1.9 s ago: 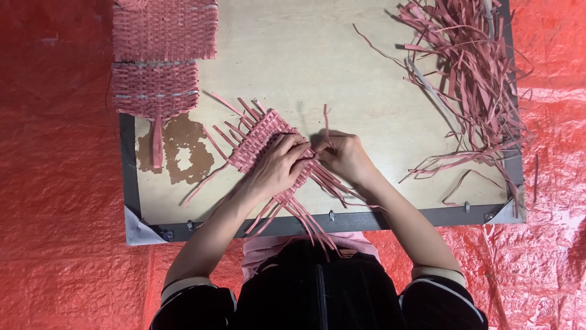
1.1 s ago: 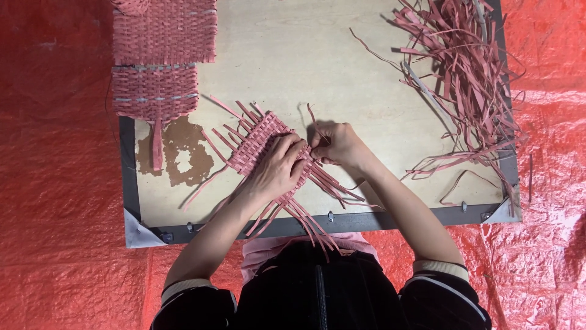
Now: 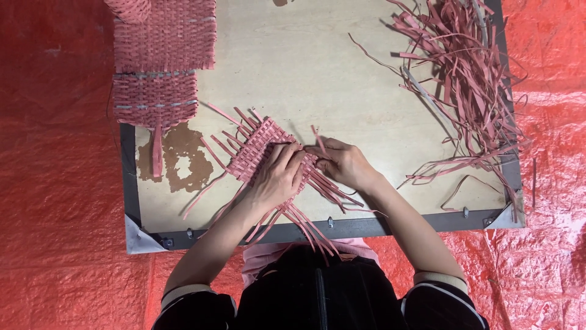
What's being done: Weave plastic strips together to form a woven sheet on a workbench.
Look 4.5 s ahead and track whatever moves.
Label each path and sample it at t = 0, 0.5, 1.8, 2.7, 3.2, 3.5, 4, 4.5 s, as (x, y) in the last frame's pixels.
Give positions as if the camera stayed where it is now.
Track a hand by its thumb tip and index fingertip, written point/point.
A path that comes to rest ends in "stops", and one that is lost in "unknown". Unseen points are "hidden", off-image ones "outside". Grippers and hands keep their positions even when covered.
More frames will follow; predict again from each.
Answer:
pink plastic weaving strip: (321, 145) (314, 133) (344, 144) (332, 154) (328, 159) stops
left hand: (298, 165)/(303, 155) (308, 173)/(310, 159) (310, 177)/(317, 158) stops
right hand: (314, 162)/(309, 151) (313, 161)/(305, 150) (341, 154)/(337, 152) (345, 159)/(341, 158) (338, 167)/(337, 161) (335, 167)/(331, 164) (329, 162)/(327, 161) (325, 160)/(320, 155)

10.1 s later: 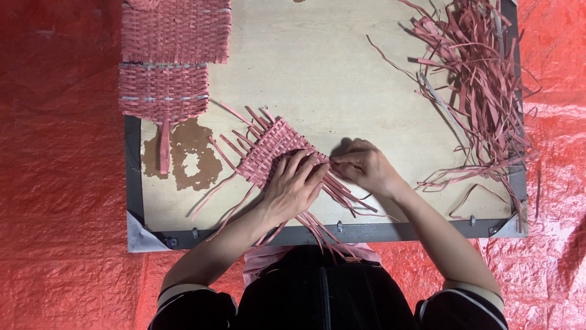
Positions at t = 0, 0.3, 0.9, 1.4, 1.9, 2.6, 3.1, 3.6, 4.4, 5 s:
pink plastic weaving strip: (331, 162) (332, 163) (326, 161) (326, 156) (323, 158) (329, 159) (330, 159) (333, 162) (311, 151) (315, 155)
right hand: (337, 166)/(332, 161) (340, 169)/(334, 162) (341, 168)/(324, 158) (331, 164)/(318, 152) (328, 169)/(317, 158) (334, 158)/(333, 155) (332, 159)/(333, 158) (335, 167)/(330, 162) (309, 154)/(302, 149) (312, 160)/(308, 154)

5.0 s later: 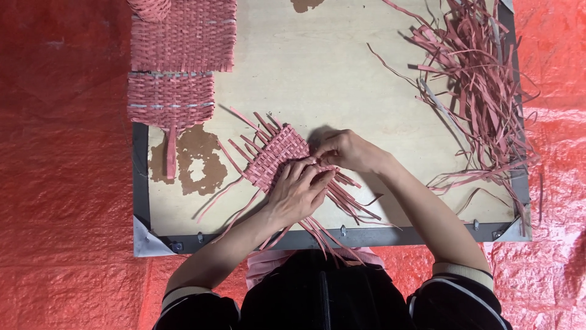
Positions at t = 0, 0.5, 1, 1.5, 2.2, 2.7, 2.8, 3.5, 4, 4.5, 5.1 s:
pink plastic weaving strip: (316, 159) (317, 157) (314, 151) (307, 143) (296, 130) (290, 123) (288, 124) (333, 166) (307, 148) (309, 127) (296, 140)
left hand: (324, 188)/(330, 175) (323, 188)/(330, 172) (322, 187)/(332, 174) (322, 188)/(331, 175) (321, 188)/(332, 173) (323, 188)/(334, 172) (322, 189)/(333, 170) (321, 189)/(330, 170) (322, 190)/(333, 171) (321, 188)/(325, 174) (297, 145)/(286, 128)
right hand: (314, 165)/(309, 158) (313, 155)/(316, 151) (310, 147)/(314, 143) (302, 134)/(304, 128) (287, 109)/(291, 105) (280, 104)/(283, 98) (290, 115)/(294, 93) (335, 170)/(334, 171) (304, 151)/(307, 146) (313, 151)/(314, 147) (310, 158)/(304, 146)

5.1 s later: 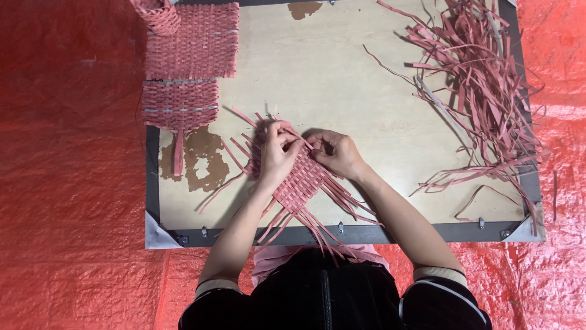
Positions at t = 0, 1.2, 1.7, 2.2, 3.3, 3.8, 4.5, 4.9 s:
pink plastic weaving strip: (300, 138) (314, 122) (326, 111) (323, 144) (330, 150) (333, 160) stops
left hand: (301, 143)/(290, 127) (312, 154)/(303, 151) (317, 171)/(311, 165) (315, 186)/(314, 181) (320, 159)/(322, 152) (322, 159)/(321, 154) (321, 159)/(322, 149) (322, 158)/(315, 157)
right hand: (314, 155)/(308, 143) (312, 126)/(313, 130) (316, 119)/(320, 123) (324, 137)/(323, 140) (333, 142)/(332, 152) (338, 138)/(339, 149) (335, 164)/(337, 162) (334, 167)/(336, 166)

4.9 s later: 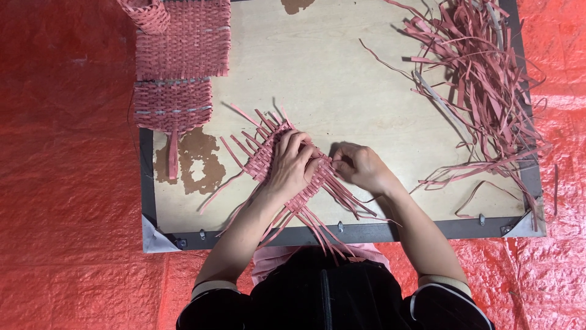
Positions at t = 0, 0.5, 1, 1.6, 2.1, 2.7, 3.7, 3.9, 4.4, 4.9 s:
pink plastic weaving strip: (330, 159) (329, 162) (324, 156) (321, 152) (318, 150) (313, 145) (303, 139) (300, 136) (307, 123) (324, 123)
left hand: (321, 157)/(313, 156) (326, 163)/(317, 157) (323, 162)/(315, 157) (311, 150)/(311, 150) (310, 150)/(305, 153) (306, 143)/(302, 139) (293, 143)/(295, 137) (297, 144)/(295, 136) (299, 135)/(295, 131) (306, 147)/(306, 141)
right hand: (334, 166)/(335, 165) (336, 172)/(335, 168) (336, 171)/(334, 168) (335, 171)/(334, 167) (335, 168)/(335, 167) (318, 156)/(320, 150) (314, 149)/(312, 141) stops

